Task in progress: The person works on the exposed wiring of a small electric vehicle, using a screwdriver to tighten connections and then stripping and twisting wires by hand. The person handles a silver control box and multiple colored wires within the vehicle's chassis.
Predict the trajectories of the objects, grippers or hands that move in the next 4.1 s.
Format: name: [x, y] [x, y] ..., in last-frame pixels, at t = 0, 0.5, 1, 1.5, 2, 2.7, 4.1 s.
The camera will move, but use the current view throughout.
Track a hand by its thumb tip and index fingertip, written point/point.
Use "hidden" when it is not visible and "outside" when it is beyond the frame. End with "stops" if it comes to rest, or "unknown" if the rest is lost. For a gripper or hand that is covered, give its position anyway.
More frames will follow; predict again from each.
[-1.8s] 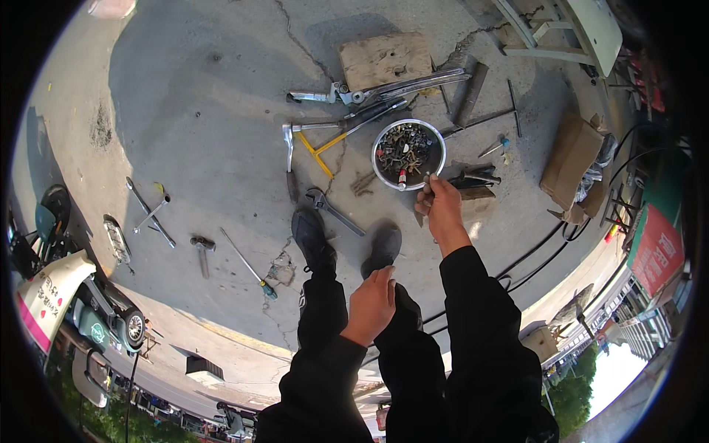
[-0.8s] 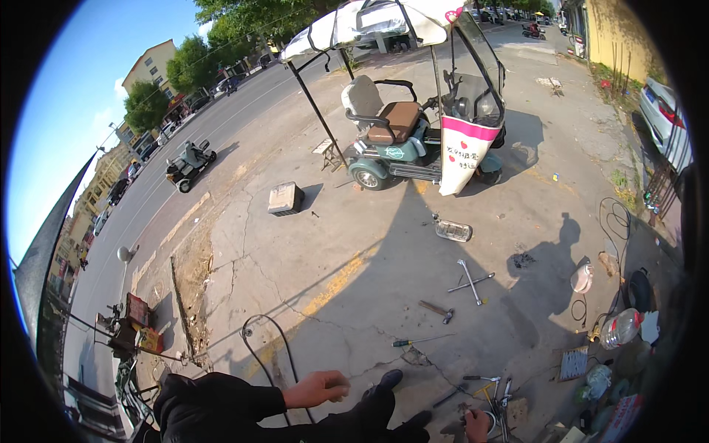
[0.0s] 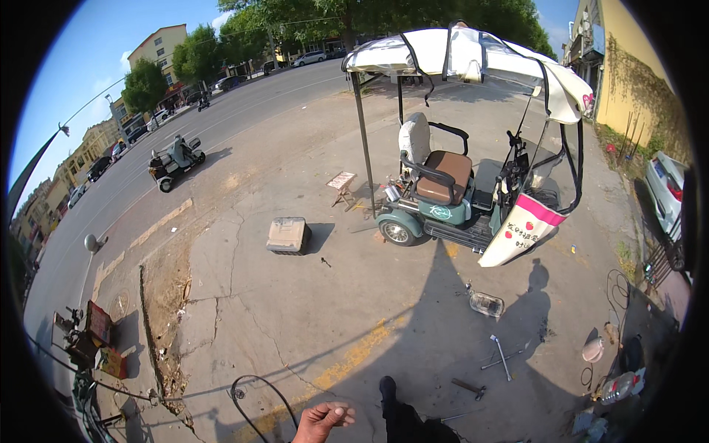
small metal screw: hidden hidden [280, 214] [290, 174] [310, 159] [346, 155] hidden
left hand: [339, 409]/[346, 403] [267, 310]/[271, 307] [275, 212]/[281, 221] [288, 173]/[287, 181] [309, 159]/[306, 163] [346, 154]/[342, 156] [360, 196]/[361, 198]
right hand: [486, 438]/[491, 438] [381, 295]/[384, 298] [282, 213]/[282, 211] [292, 173]/[293, 171] [311, 157]/[312, 156] [346, 153]/[347, 154] [371, 173]/[372, 175]

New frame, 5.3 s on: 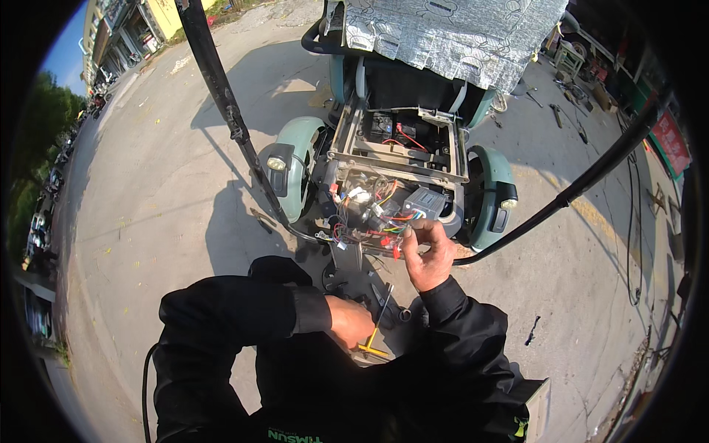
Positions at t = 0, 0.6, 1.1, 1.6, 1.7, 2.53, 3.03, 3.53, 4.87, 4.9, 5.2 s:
small metal screw: [409, 226] [339, 324] [315, 353] [318, 211] [321, 211] hidden hidden hidden hidden hidden hidden
left hand: [344, 342]/[346, 332] [301, 353]/[303, 324] [309, 343]/[314, 335] [320, 212]/[323, 205] [319, 211]/[322, 204] [323, 237]/[313, 249] [328, 158]/[322, 180] [300, 142]/[306, 146] [414, 229]/[416, 217] [414, 229]/[416, 219] [412, 237]/[413, 226]
right hand: [405, 231]/[413, 227] [345, 328]/[343, 324] [320, 357]/[312, 353] [414, 351]/[412, 346] [430, 362]/[424, 359] [415, 411]/[411, 412] [449, 421]/[445, 422] [552, 291]/[551, 283] [425, 192]/[431, 202] [424, 190]/[431, 204] [436, 180]/[435, 201]

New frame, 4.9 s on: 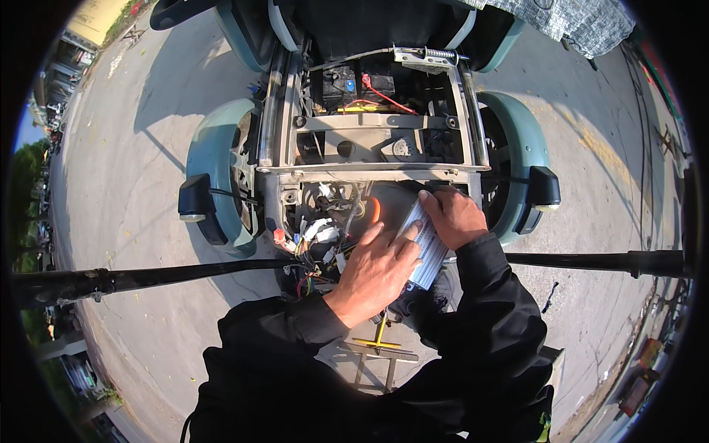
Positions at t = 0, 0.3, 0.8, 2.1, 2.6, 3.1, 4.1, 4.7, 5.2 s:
black-handled screwdriver: hidden hidden hidden [462, 229] [471, 201] [454, 226] [431, 202] [476, 149] [465, 141]
silver control box: [424, 243] [427, 241] [427, 243] [429, 226] [427, 217] [424, 221] stops
small metal screw: hidden hidden hidden hidden hidden [311, 179] [333, 185] [416, 92] [377, 86]
left hand: [412, 263]/[413, 251] [410, 272]/[409, 256] [404, 276]/[402, 268] [418, 248]/[410, 226] [422, 233]/[411, 223] [296, 186]/[315, 166] [327, 193]/[340, 173] [347, 93]/[337, 88] [339, 90]/[330, 91]
right hand: [421, 190]/[432, 199] [438, 168]/[437, 187] [427, 180]/[448, 207] [456, 246]/[449, 249] [461, 218]/[471, 217] [495, 276]/[506, 238] [477, 212]/[484, 205] [516, 171]/[506, 170] [509, 156]/[503, 156]

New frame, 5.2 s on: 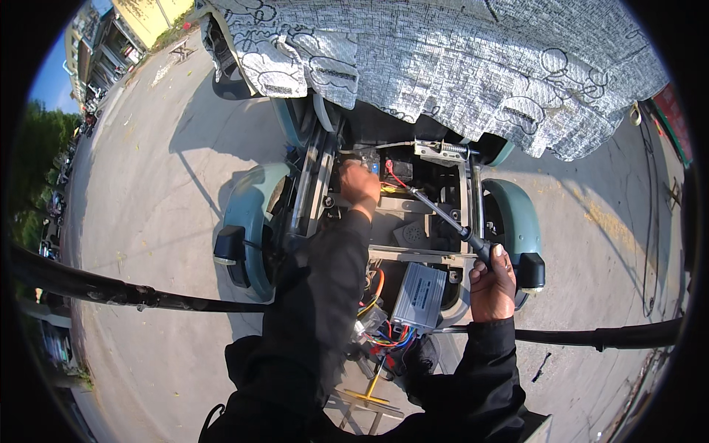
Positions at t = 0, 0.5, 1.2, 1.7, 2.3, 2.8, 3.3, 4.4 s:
black-handled screwdriver: [463, 233] [441, 213] [439, 208] [414, 178] [382, 142] hidden hidden hidden
small metal screw: [397, 178] [381, 170] [391, 180] hidden hidden hidden hidden hidden
left hand: [365, 167]/[357, 166] [382, 178]/[376, 170] [392, 186]/[387, 179] [376, 177]/[377, 172] [366, 169]/[369, 161] stops
right hand: [499, 246]/[494, 246] [478, 227]/[484, 233] [466, 217]/[476, 224] [431, 193]/[443, 174] [387, 139]/[381, 120] [382, 133]/[376, 114] [375, 130]/[377, 120] [384, 120]/[374, 110]

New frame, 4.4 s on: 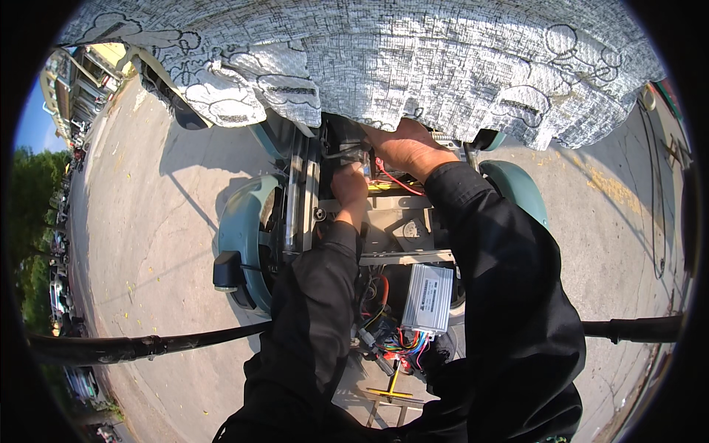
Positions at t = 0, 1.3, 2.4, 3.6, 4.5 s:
right hand: [367, 116]/[356, 106] [356, 140]/[363, 121] [373, 132]/[376, 109] [358, 144]/[364, 114] [360, 125]/[370, 106]

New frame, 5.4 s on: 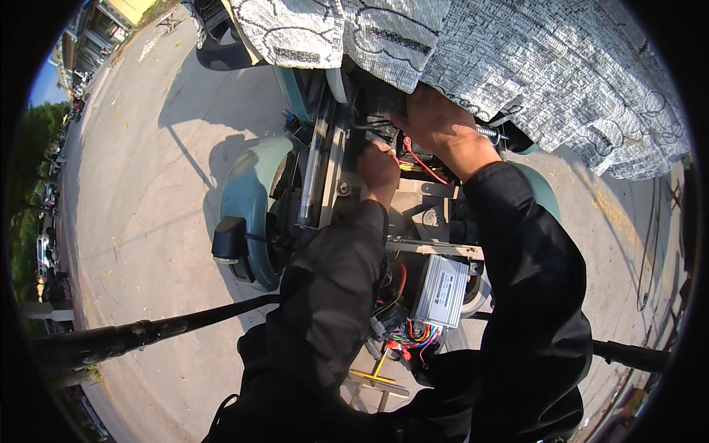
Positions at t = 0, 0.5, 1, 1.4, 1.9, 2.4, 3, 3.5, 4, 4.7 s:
black-handled screwdriver: hidden hidden hidden hidden hidden hidden hidden hidden [531, 338] [458, 356]
left hand: [391, 149]/[387, 148] [391, 148]/[388, 148] [391, 149]/[388, 148] [393, 151]/[389, 148] [392, 152]/[388, 149] [390, 151]/[388, 150] [392, 152]/[390, 150] [393, 154]/[391, 152] [421, 194]/[415, 178] [303, 403]/[306, 398]
right hand: [385, 101]/[408, 82] [394, 106]/[415, 76] [392, 111]/[397, 76] [386, 109]/[387, 81] [405, 107]/[403, 90] [410, 94]/[406, 82] [404, 96]/[409, 92] [397, 97]/[400, 93] [519, 358]/[531, 363] [448, 365]/[454, 365]

